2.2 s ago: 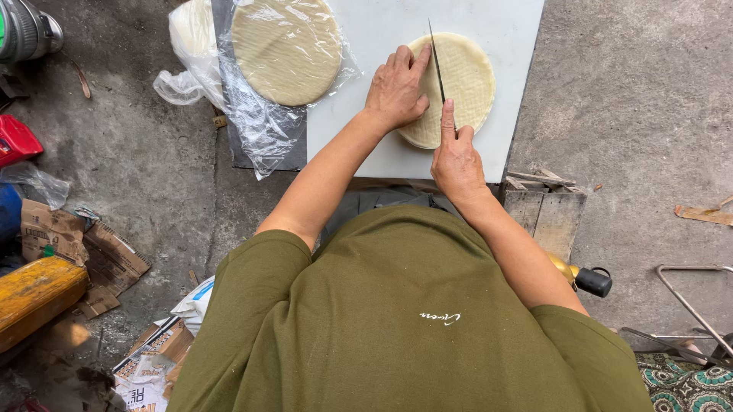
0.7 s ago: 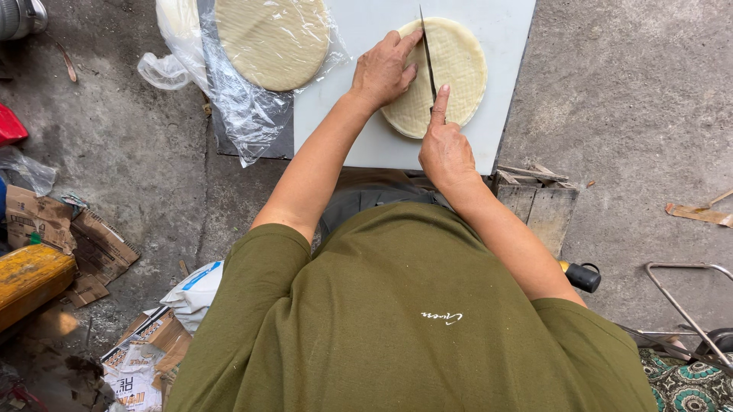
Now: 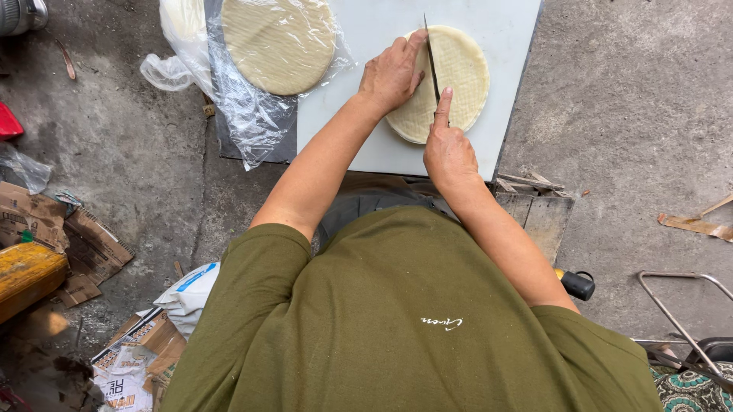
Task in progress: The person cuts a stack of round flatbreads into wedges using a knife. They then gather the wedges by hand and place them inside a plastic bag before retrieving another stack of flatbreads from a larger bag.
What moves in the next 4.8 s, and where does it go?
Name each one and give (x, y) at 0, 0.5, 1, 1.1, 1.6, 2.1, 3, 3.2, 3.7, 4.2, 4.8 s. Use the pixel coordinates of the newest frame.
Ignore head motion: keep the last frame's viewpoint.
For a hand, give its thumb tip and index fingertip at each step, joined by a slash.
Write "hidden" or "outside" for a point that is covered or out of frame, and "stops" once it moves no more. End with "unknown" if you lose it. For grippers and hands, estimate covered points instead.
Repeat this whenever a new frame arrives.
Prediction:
kitchen knife with wooden handle: (435, 82) (433, 84) (434, 81) (436, 91) (440, 104) (446, 126) (453, 151) (453, 157) (468, 196) outside outside
left hand: (418, 74)/(423, 32) (408, 85)/(442, 44) (409, 87)/(443, 41) (410, 83)/(445, 42) (408, 84)/(448, 43) (410, 82)/(450, 41) (408, 90)/(457, 45) (409, 90)/(455, 45) (411, 85)/(453, 41) (410, 78)/(383, 66) (409, 75)/(383, 63)
right hand: (437, 140)/(457, 90) (438, 140)/(454, 88) (434, 136)/(454, 88) (443, 149)/(458, 94) (438, 145)/(457, 104) (443, 167)/(463, 127) (449, 194)/(470, 161) (448, 197)/(469, 166) (468, 236)/(486, 205) (500, 49)/(525, 9) (446, 99)/(448, 67)

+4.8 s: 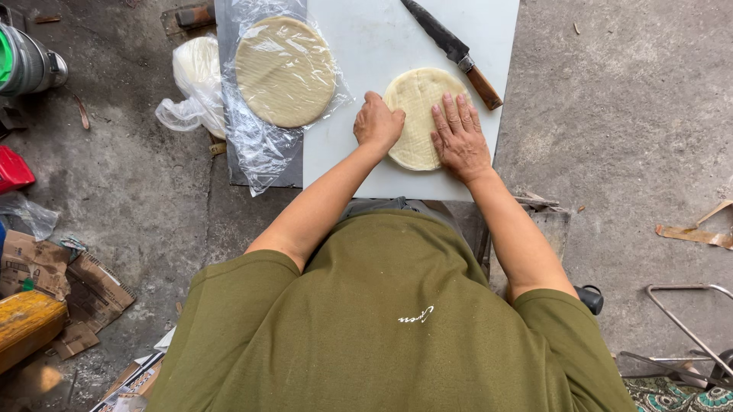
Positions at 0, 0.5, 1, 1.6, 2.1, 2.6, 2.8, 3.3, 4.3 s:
unwrapped stack of flatbreads: (426, 118) (398, 118) (406, 126) (417, 137) (442, 133) (427, 121) (429, 121) (431, 122) (405, 132)
left hand: (400, 113)/(377, 104) (387, 105)/(376, 100) (396, 118)/(393, 101) (387, 123)/(384, 110) (423, 172)/(426, 175) (424, 161)/(428, 172) (426, 161)/(428, 175) (417, 178)/(410, 188) (378, 127)/(381, 111)
right hand: (433, 133)/(434, 106) (434, 130)/(435, 101) (425, 158)/(417, 137) (444, 152)/(442, 144) (446, 105)/(443, 86) (408, 87)/(403, 73) (409, 88)/(403, 71) (414, 101)/(403, 72) (426, 112)/(437, 99)

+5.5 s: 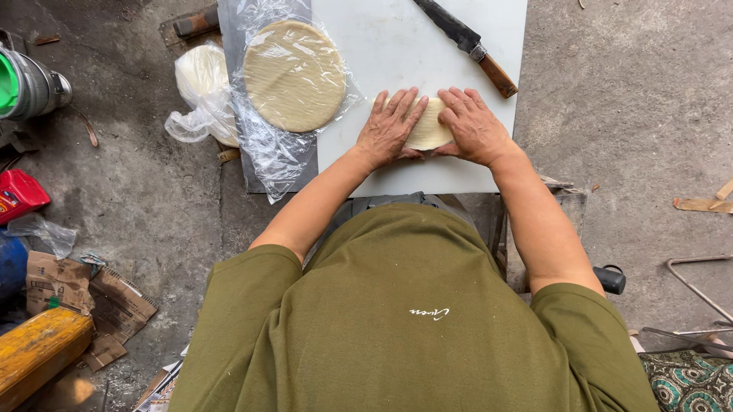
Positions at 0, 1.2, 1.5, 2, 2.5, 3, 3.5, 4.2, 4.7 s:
kitchen knife with wooden handle: (467, 41) (445, 149) (443, 149) (445, 149) (443, 149) (442, 149) (443, 153) (440, 154) (437, 147)
left hand: (420, 162)/(423, 98) (428, 147)/(429, 121) (427, 150)/(427, 121) (411, 132)/(410, 114) (402, 136)/(407, 114) (377, 117)/(379, 98) (411, 148)/(439, 113) stops
right hand: (437, 152)/(444, 118) (458, 188)/(459, 164) (456, 189)/(457, 163) (457, 189)/(457, 163) (457, 189)/(457, 162) (456, 189)/(455, 162) (455, 189)/(453, 162) (450, 194)/(447, 157) (447, 184)/(445, 149)

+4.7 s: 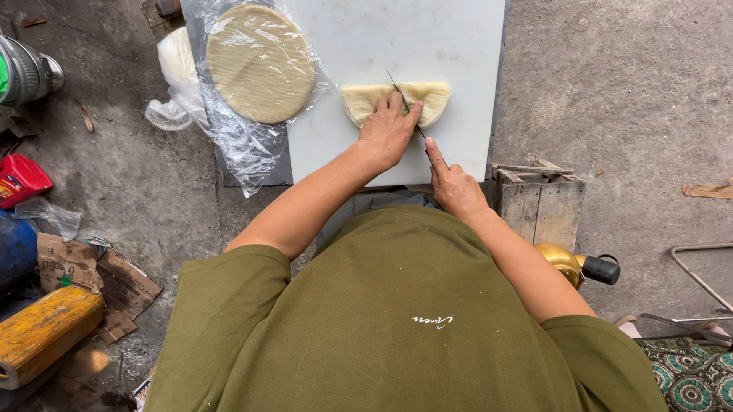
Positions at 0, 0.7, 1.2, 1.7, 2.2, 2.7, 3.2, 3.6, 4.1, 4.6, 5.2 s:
kitchen knife with wooden handle: (423, 134) (429, 142) (436, 154) (449, 171) (442, 132) (435, 127) (435, 126) (425, 151) (422, 144) (434, 164) (456, 195)
unwrapped stack of flatbreads: (397, 103) (397, 103) (397, 103) (397, 103) (397, 103) (392, 115) (393, 111) (393, 111) (391, 112) (392, 113) (368, 119)
left hand: (393, 137)/(418, 98) (394, 135)/(420, 97) (389, 135)/(418, 96) (389, 134)/(409, 95) (374, 116)/(353, 85) (375, 113)/(364, 95) (369, 107)/(361, 84) (370, 109)/(362, 86) (370, 111)/(361, 86) (370, 110)/(362, 90) (353, 117)/(346, 107)
right hand: (432, 175)/(428, 138) (442, 184)/(438, 149) (449, 196)/(445, 163) (466, 217)/(460, 183) (459, 178)/(453, 151) (453, 176)/(437, 144) (444, 175)/(444, 142) (434, 186)/(437, 153) (436, 180)/(437, 149) (447, 200)/(450, 168) (476, 235)/(475, 200)

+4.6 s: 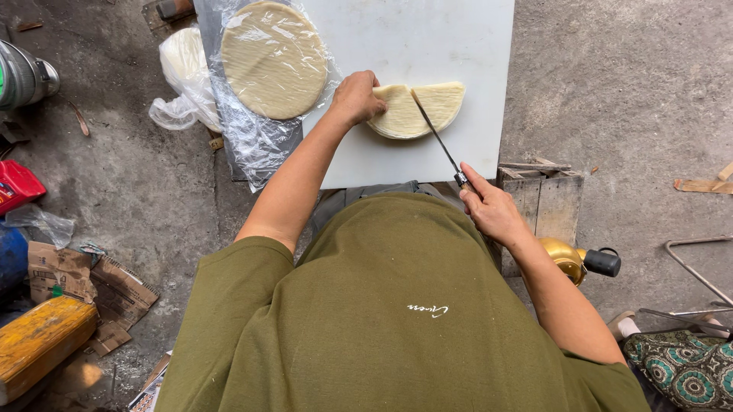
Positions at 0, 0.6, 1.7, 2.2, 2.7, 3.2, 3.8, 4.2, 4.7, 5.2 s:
kitchen knife with wooden handle: (450, 158) (472, 187) (380, 145) (383, 145) (383, 141) (382, 142) (384, 146) (379, 145) (382, 142) (379, 138)
unwrapped stack of flatbreads: (404, 111) (382, 117) (366, 111) stops
left hand: (383, 108)/(374, 89) (367, 115)/(359, 106) (353, 128)/(338, 103) (352, 133)/(339, 115) (317, 118)/(313, 98) (358, 147)/(371, 108) (357, 142)/(366, 110) (364, 142)/(366, 103) (367, 145)/(374, 103) (362, 146)/(375, 107)
right hand: (464, 192)/(465, 162) (493, 225)/(490, 192) (394, 177)/(393, 147) (396, 176)/(394, 146) (396, 174)/(394, 145) (394, 174)/(392, 148) (397, 177)/(394, 151) (392, 171)/(389, 144) stops

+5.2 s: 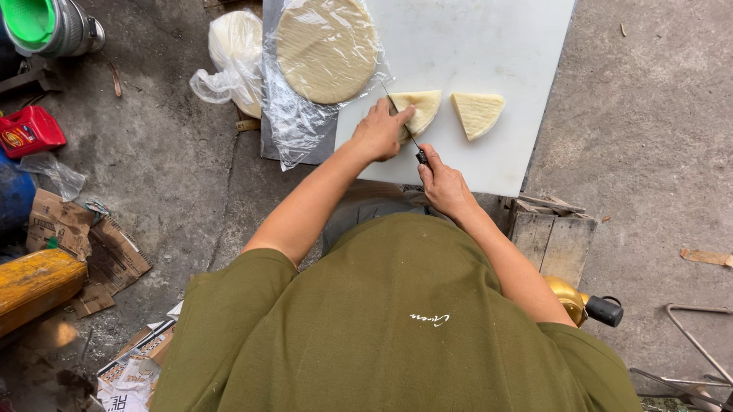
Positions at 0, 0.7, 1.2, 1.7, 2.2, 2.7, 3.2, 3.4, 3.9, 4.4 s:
kitchen knife with wooden handle: (412, 138) (417, 147) (433, 168) (475, 176) (445, 128) (447, 129) (428, 147) (425, 146) (425, 150) (419, 141)
unwrapped stack of flatbreads: (413, 111) (413, 111) (413, 111) (413, 111) (413, 111) (396, 112) stops
left hand: (392, 145)/(412, 109) (392, 132)/(412, 102) (388, 135)/(412, 100) (391, 132)/(402, 93) (396, 119)/(375, 103) (395, 106)/(388, 104) (393, 96)/(386, 105) stops
right hand: (420, 168)/(422, 145) (423, 175)/(426, 152) (442, 201)/(446, 178) (485, 214)/(491, 181) (467, 176)/(457, 146) (466, 175)/(456, 145) (441, 178)/(440, 153) (435, 175)/(433, 152) (433, 178)/(434, 155) (426, 169)/(426, 147)

